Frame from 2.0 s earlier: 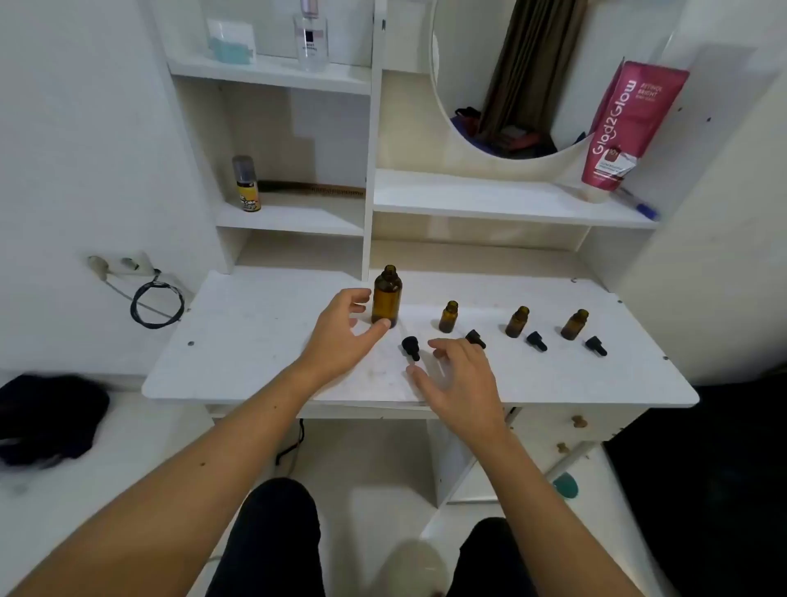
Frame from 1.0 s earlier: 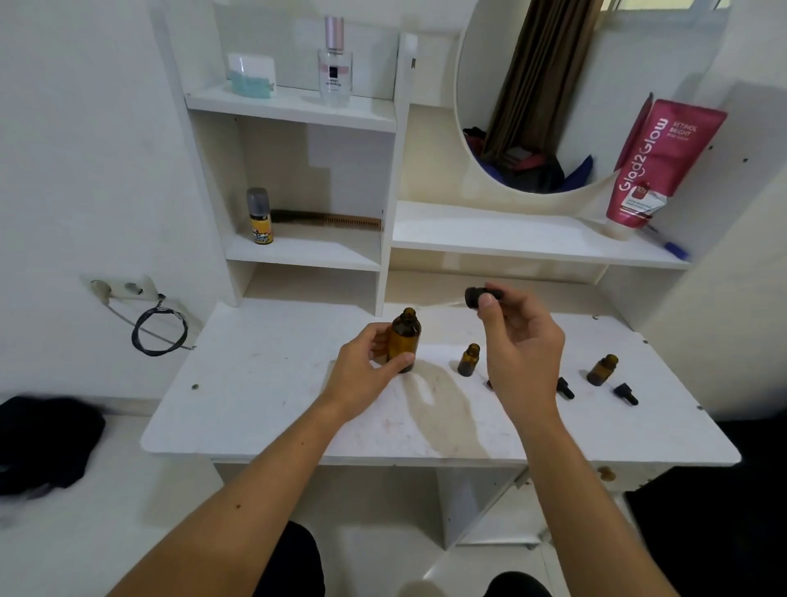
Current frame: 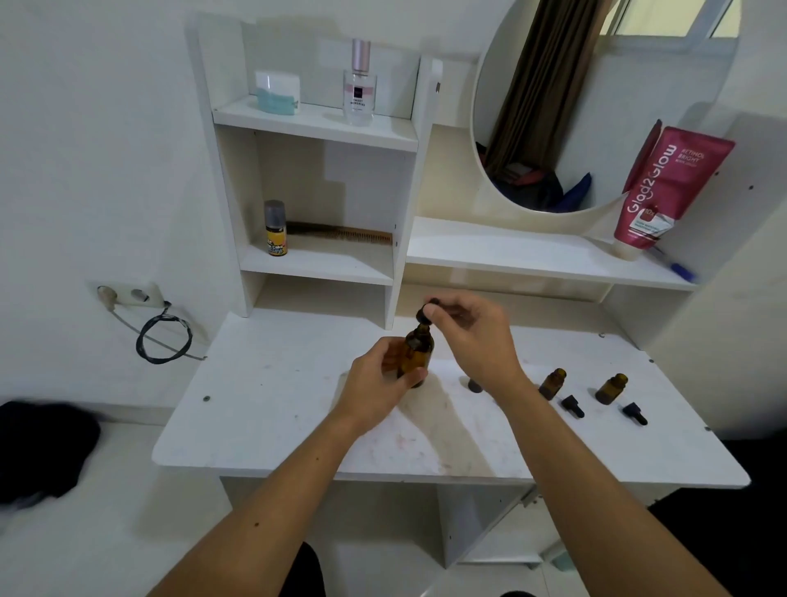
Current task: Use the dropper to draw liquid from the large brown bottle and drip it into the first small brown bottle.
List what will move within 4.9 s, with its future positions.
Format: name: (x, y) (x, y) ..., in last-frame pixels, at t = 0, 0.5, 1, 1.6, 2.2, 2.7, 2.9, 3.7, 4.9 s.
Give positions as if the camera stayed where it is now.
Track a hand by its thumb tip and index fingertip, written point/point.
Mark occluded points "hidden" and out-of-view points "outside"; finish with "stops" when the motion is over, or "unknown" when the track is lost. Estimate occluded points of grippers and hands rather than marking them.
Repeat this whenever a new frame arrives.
large dropper with black cap and glass pipette: (427, 314) (424, 320) (435, 303) (529, 308) (519, 331) (499, 344) (497, 345) (523, 312) (425, 322)
left hand: (427, 370)/(410, 344) (424, 369)/(409, 345) (424, 369)/(408, 343) (454, 403)/(437, 382) (487, 378)/(477, 357) (484, 378)/(482, 362) (483, 377)/(480, 361) (479, 403)/(464, 370) (422, 374)/(407, 348)
right hand: (433, 310)/(429, 305) (429, 313)/(426, 314) (442, 295)/(439, 289) (541, 302)/(538, 292) (525, 326)/(524, 318) (505, 336)/(504, 337) (502, 337)/(501, 338) (533, 305)/(532, 295) (431, 313)/(432, 316)

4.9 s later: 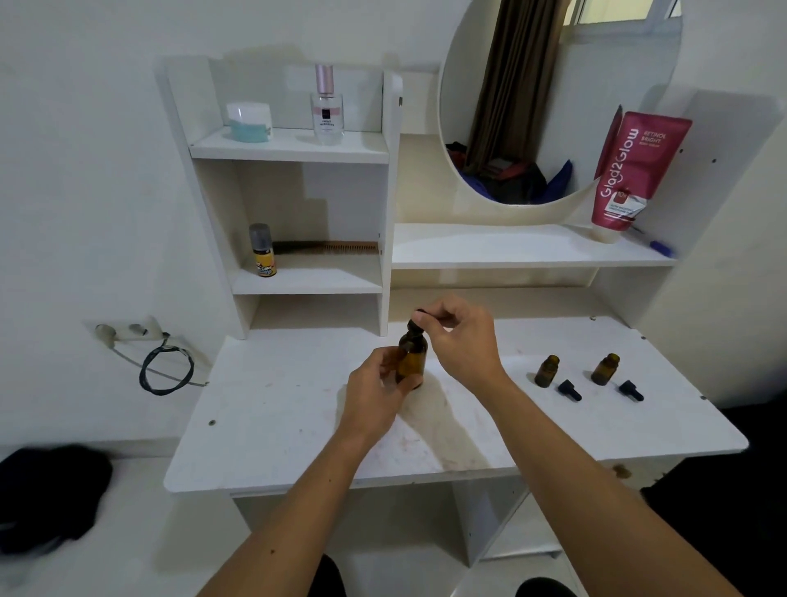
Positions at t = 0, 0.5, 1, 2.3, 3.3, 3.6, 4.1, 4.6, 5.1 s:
large dropper with black cap and glass pipette: (416, 325) (416, 328) (419, 318) (497, 340) (493, 339) (506, 318) (459, 291) (424, 308) (417, 330)
left hand: (419, 376)/(402, 352) (420, 374)/(403, 352) (420, 375)/(402, 352) (482, 374)/(475, 358) (481, 374)/(472, 356) (477, 393)/(459, 364) (417, 377)/(390, 353) (422, 373)/(403, 349) (420, 374)/(405, 352)
right hand: (421, 316)/(422, 318) (417, 320)/(416, 324) (426, 313)/(424, 308) (502, 333)/(502, 333) (499, 333)/(497, 328) (512, 312)/(512, 307) (468, 285)/(467, 275) (428, 301)/(428, 294) (419, 321)/(418, 325)

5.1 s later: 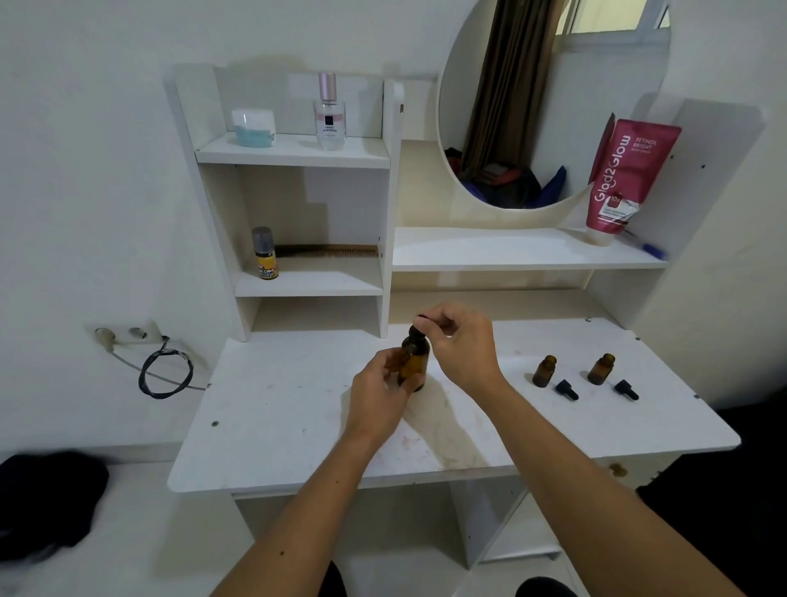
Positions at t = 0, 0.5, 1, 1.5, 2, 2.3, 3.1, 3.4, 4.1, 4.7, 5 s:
large dropper with black cap and glass pipette: (418, 331) (446, 286) (515, 319) (507, 328) (492, 341) (486, 343) (488, 311) (453, 291) (416, 330) stops
left hand: (421, 374)/(406, 353) (423, 374)/(396, 347) (459, 400)/(443, 379) (486, 381)/(468, 353) (483, 374)/(473, 358) (482, 375)/(475, 360) (457, 396)/(446, 373) (419, 383)/(392, 362) (417, 374)/(398, 354) (426, 388)/(405, 370) (456, 397)/(442, 374)
right hand: (420, 322)/(419, 326) (455, 281)/(452, 270) (527, 314)/(525, 305) (517, 322)/(516, 316) (499, 333)/(497, 331) (493, 334)/(493, 338) (498, 304)/(497, 296) (465, 284)/(463, 275) (423, 319)/(421, 307) (494, 356)/(492, 345) (507, 387)/(512, 374)

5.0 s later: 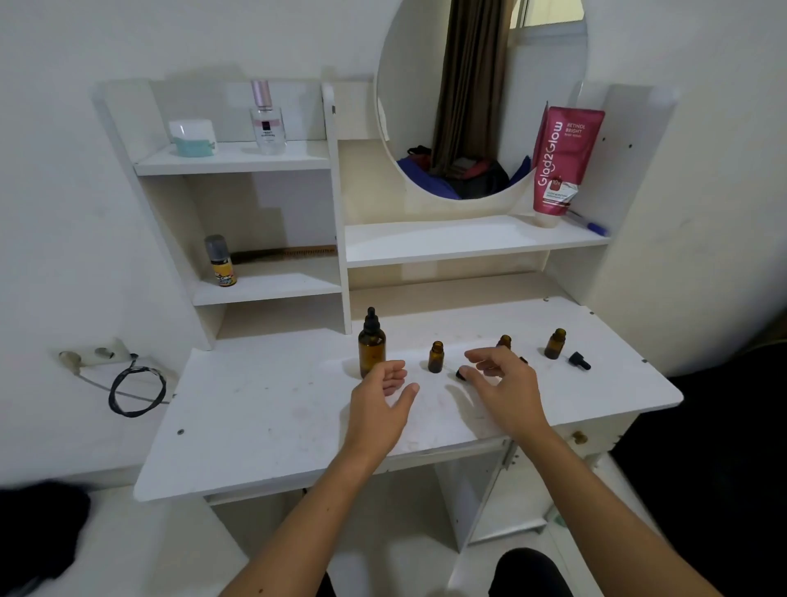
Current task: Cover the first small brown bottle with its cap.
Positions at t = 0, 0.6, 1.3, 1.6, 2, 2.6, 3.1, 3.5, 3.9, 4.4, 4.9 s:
small black dropper cap: (462, 373) (480, 363) (456, 325) (433, 336) (437, 341) (438, 342) (437, 344) (439, 343) (438, 346) (437, 345) hidden
left hand: (416, 382)/(402, 362) (443, 361)/(431, 341) (441, 362)/(434, 345) (440, 359)/(433, 345) (439, 362)/(434, 347) (438, 361)/(433, 346) (437, 362)/(433, 346) (438, 360)/(434, 346) (436, 361)/(433, 347) (436, 366)/(429, 341) (389, 358)/(357, 346)
right hand: (464, 368)/(469, 356) (480, 371)/(482, 358) (464, 332)/(461, 318) (451, 344)/(442, 335) (445, 345)/(439, 331) (442, 346)/(440, 333) (446, 344)/(447, 337) (442, 349)/(436, 332) (439, 349)/(441, 340) (436, 351)/(440, 330) (387, 322)/(387, 304)

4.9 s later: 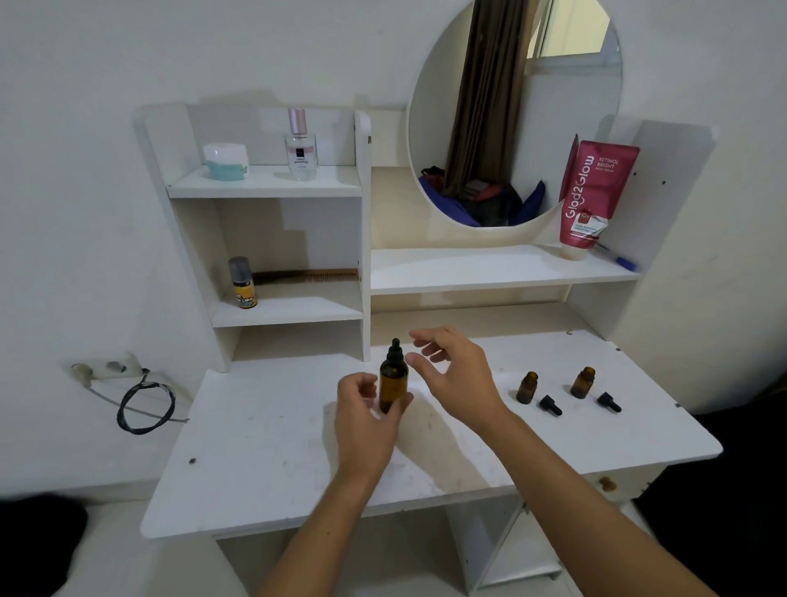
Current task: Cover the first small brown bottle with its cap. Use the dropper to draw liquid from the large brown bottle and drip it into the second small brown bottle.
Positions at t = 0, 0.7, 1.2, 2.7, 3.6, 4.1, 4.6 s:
large dropper with black cap and glass pipette: (395, 352) (396, 353) (396, 353) (562, 333) (546, 361) (540, 359) (563, 329)
left hand: (410, 391)/(377, 377) (410, 387)/(389, 372) (409, 388)/(387, 373) (522, 428)/(504, 401) (530, 392)/(525, 383) (528, 390)/(524, 382) (532, 402)/(513, 378)
right hand: (411, 355)/(411, 336) (400, 342)/(397, 343) (398, 343)/(393, 340) (580, 325)/(574, 318) (556, 353)/(553, 355) (551, 350)/(547, 353) (579, 321)/(573, 316)

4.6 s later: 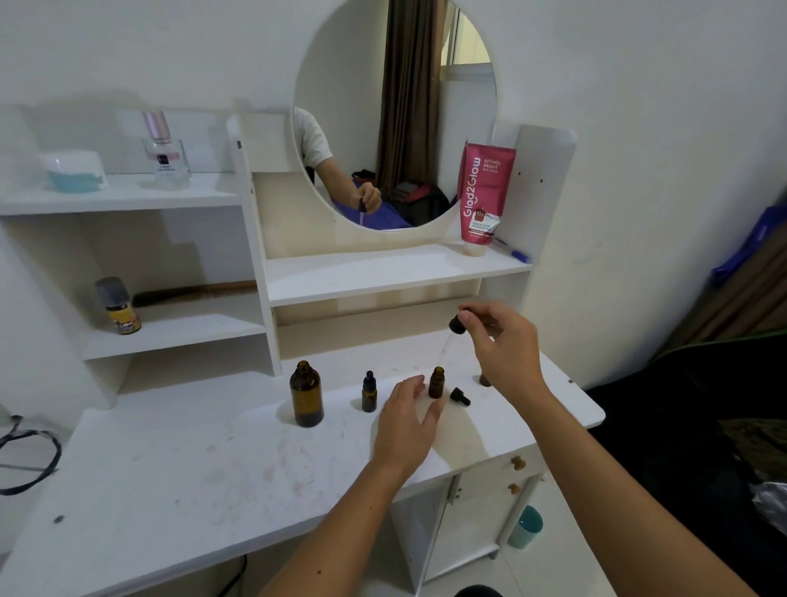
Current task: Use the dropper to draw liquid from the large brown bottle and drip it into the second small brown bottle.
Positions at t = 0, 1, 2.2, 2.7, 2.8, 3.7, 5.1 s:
large dropper with black cap and glass pipette: (457, 324) (315, 323) (302, 363) (325, 318) (346, 324) (465, 336) (443, 353)
left hand: (439, 397)/(422, 375) (323, 400)/(288, 386) (320, 401)/(292, 388) (339, 420)/(307, 404) (352, 421)/(325, 407) (448, 393)/(425, 369) (434, 386)/(433, 378)
right hand: (468, 315)/(463, 311) (323, 314)/(320, 304) (305, 351)/(300, 349) (336, 308)/(331, 298) (355, 314)/(352, 303) (475, 328)/(471, 321) (451, 346)/(447, 347)

